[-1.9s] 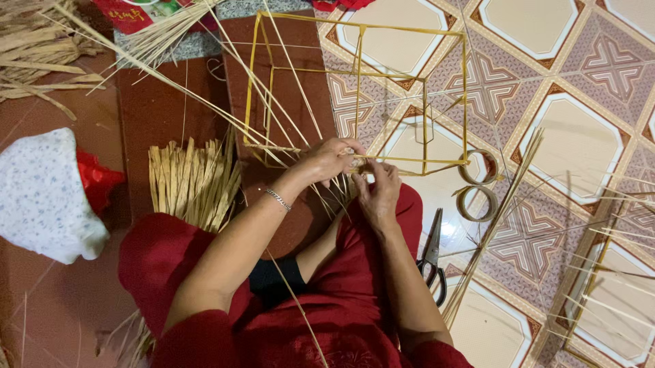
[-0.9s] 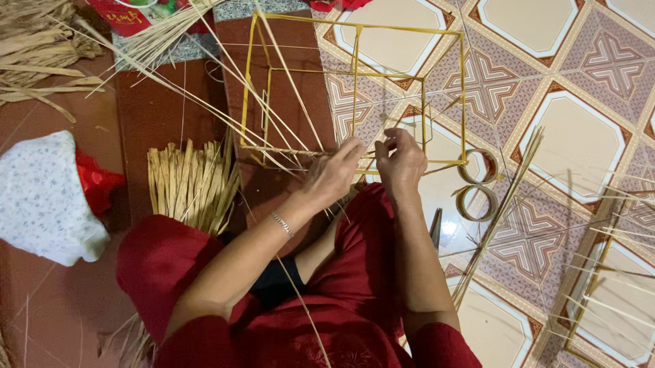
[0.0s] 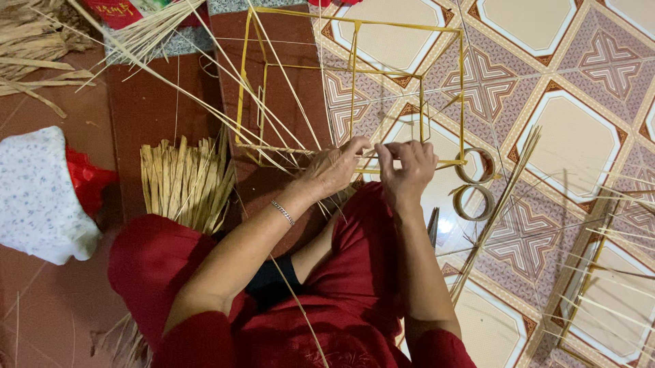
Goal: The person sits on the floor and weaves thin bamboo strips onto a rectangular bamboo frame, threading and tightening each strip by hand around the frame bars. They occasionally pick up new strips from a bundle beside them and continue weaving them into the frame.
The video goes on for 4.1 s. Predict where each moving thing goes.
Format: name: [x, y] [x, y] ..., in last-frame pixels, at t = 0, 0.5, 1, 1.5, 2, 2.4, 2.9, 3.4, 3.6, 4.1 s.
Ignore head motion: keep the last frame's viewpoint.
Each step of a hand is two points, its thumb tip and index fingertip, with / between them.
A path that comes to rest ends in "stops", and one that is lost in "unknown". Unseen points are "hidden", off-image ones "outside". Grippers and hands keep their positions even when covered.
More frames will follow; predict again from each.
yellow rectangular box frame: [351, 88] [348, 84] [361, 85] [348, 88] [336, 81] [317, 74] [315, 74] [329, 95] [332, 104] [332, 104]
pair of thin bamboo strips: [298, 302] [298, 302] [298, 302] [278, 310] [54, 142] [185, 98] [150, 91] outside outside [100, 228]
left hand: [352, 157]/[364, 143] [352, 157]/[361, 152] [290, 150]/[296, 139] [219, 277]/[227, 268] [71, 159]/[90, 161] [158, 153]/[164, 165] [152, 162]/[151, 160] outside outside outside
right hand: [379, 145]/[387, 149] [374, 166]/[378, 160] [365, 155]/[368, 146] [353, 156]/[355, 150] [356, 149]/[356, 144] [340, 131]/[342, 130] [334, 134]/[336, 135] [343, 158]/[345, 150] [344, 171]/[354, 163] [238, 265]/[232, 258]

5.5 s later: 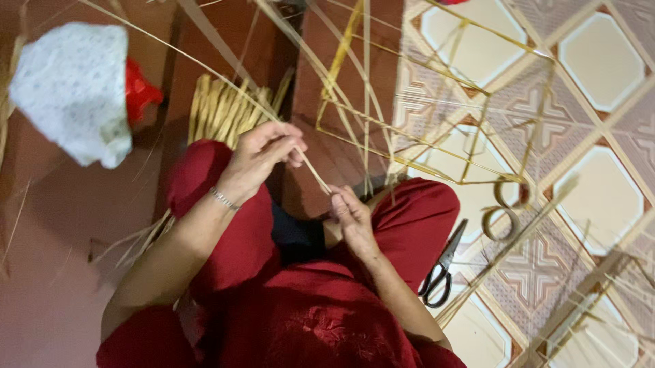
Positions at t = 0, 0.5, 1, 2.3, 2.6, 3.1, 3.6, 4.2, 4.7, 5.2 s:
yellow rectangular box frame: [435, 87] [435, 87] [445, 87] [460, 91] [454, 90] [446, 71] [441, 63] [447, 62] [437, 63] [464, 64]
pair of thin bamboo strips: [220, 79] [270, 77] [407, 27] [487, 92] [475, 98] [459, 88] [460, 75] [461, 66] [453, 50] hidden
left hand: [292, 139]/[297, 136] [331, 137]/[340, 135] [467, 98]/[475, 95] [460, 153]/[460, 143] [455, 151]/[459, 150] [451, 128]/[454, 127] [445, 125]/[443, 124] [445, 123]/[437, 122] [444, 132]/[441, 130] [464, 127]/[467, 106]
right hand: [333, 199]/[324, 189] [396, 192]/[394, 184] [441, 155]/[454, 137] [475, 147]/[481, 144] [463, 167]/[466, 166] [436, 138]/[438, 134] [423, 150]/[426, 147] [438, 145]/[452, 138] [443, 140]/[446, 141] [459, 116]/[463, 111]

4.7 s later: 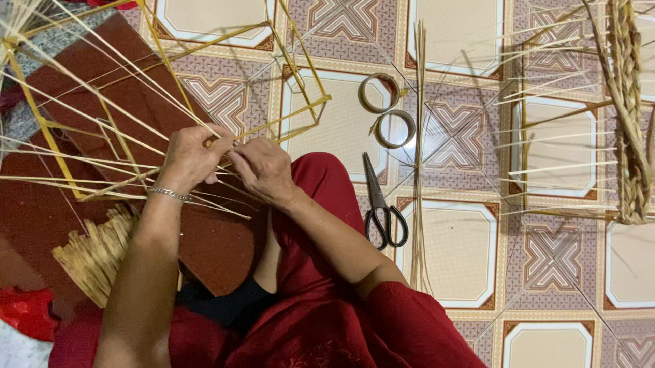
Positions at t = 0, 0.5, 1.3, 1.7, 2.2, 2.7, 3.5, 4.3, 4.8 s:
yellow rectangular box frame: [169, 82] [179, 59] [131, 88] [116, 80] [115, 75] [124, 62] [128, 72] [109, 83] [105, 81]
bundle of flat dried straw: [97, 256] [97, 256] [97, 256] [97, 256] [91, 318] [75, 296] [89, 274] [102, 253] [102, 253]
left hand: [231, 141]/[232, 138] [247, 116]/[231, 94] [13, 291]/[1, 286] [126, 332]/[76, 333] [112, 316]/[77, 316] [78, 302]/[72, 316] [117, 274]/[97, 262] [77, 274]/[74, 273] [56, 287]/[50, 288]
right hand: [231, 153]/[235, 151] [230, 114]/[226, 107] [198, 95]/[209, 87] [183, 86]/[198, 83] [178, 82]/[192, 81] [195, 69]/[209, 70] [201, 80]/[216, 80] [176, 89]/[188, 91] [172, 91]/[188, 90]

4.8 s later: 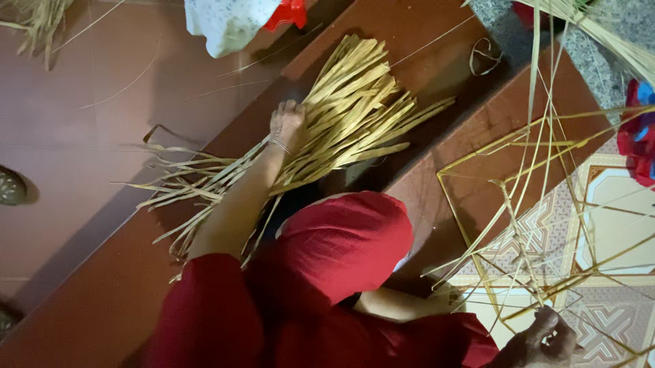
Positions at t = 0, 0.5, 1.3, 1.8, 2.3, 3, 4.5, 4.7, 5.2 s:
yellow rectangular box frame: [548, 220] [556, 245] [567, 315] [541, 338] [544, 333] [543, 318] [558, 311] stops
pair of thin bamboo strips: hidden hidden outside outside outside outside [581, 364] [578, 358] outside
single flat dried straw strip: [290, 128] [308, 172] outside outside outside outside outside outside outside
left hand: [302, 105]/[303, 102] [305, 146]/[324, 134] outside outside [496, 347]/[491, 342] [491, 334]/[492, 338] [491, 338]/[498, 338] [488, 335]/[493, 336] [492, 344]/[496, 343]
right hand: [550, 320]/[542, 317] [535, 323]/[540, 329] [510, 358]/[513, 367] [503, 362]/outside outside [367, 359]/[373, 354] [445, 363]/[440, 350] outside outside

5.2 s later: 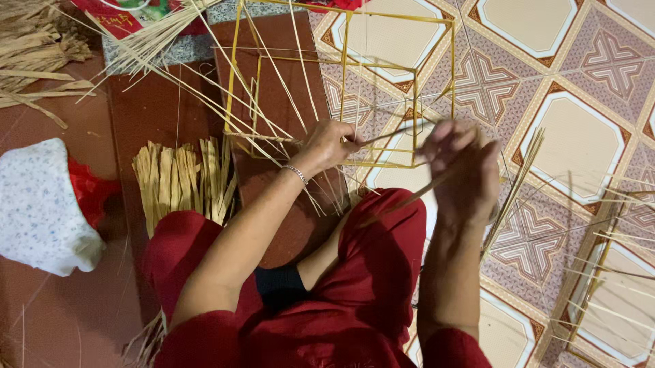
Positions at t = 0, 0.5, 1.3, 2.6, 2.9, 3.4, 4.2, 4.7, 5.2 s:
yellow rectangular box frame: [341, 84] [340, 79] [341, 79] [340, 76] [342, 77] [341, 75] [340, 75] [340, 71] [337, 91]
single flat dried straw strip: [440, 153] [396, 108] [370, 167] [384, 114] [399, 113] [373, 155] [415, 111] [421, 62] [374, 131]
right hand: [498, 141]/[452, 145] [447, 58]/[406, 86] [363, 169]/[363, 164] [425, 59]/[413, 84] [416, 97]/[424, 96] [382, 156]/[383, 157] [474, 109]/[445, 111] [431, 76]/[422, 84] [357, 173]/[362, 169]

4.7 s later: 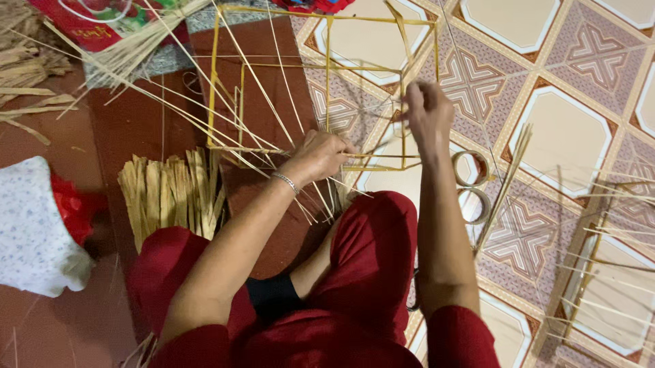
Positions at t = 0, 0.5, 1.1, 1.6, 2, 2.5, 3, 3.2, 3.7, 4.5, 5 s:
yellow rectangular box frame: [325, 87] [322, 107] [326, 124] [347, 128] stops
single flat dried straw strip: [407, 72] [362, 142] [350, 156] stops
tied bundle of thin bamboo strips: [499, 199] [499, 199] [499, 199] [587, 303] [548, 306] [486, 289] [478, 281] [480, 268] [479, 263] [500, 264] [500, 264]
pair of thin bamboo strips: hidden hidden hidden hidden hidden hidden [410, 151] [401, 149] [309, 144] [226, 138] [334, 141]
left hand: [346, 158]/[355, 154] [343, 166]/[344, 156] [334, 166]/[340, 167] [366, 188]/[372, 182] [434, 245]/[435, 228] [424, 234]/[427, 230] [427, 236]/[426, 234] [423, 234]/[428, 229] [376, 193]/[385, 183] [230, 134]/[232, 123] [340, 207]/[344, 203]
right hand: [418, 85]/[410, 93] [349, 185]/[353, 181] [446, 239]/[453, 239] [488, 262]/[490, 267] [446, 279]/[451, 280] [432, 276]/[421, 263] [428, 273]/[415, 270] [437, 272]/[428, 261] [461, 269]/[451, 260] [402, 271]/[400, 254] [362, 239]/[358, 230]

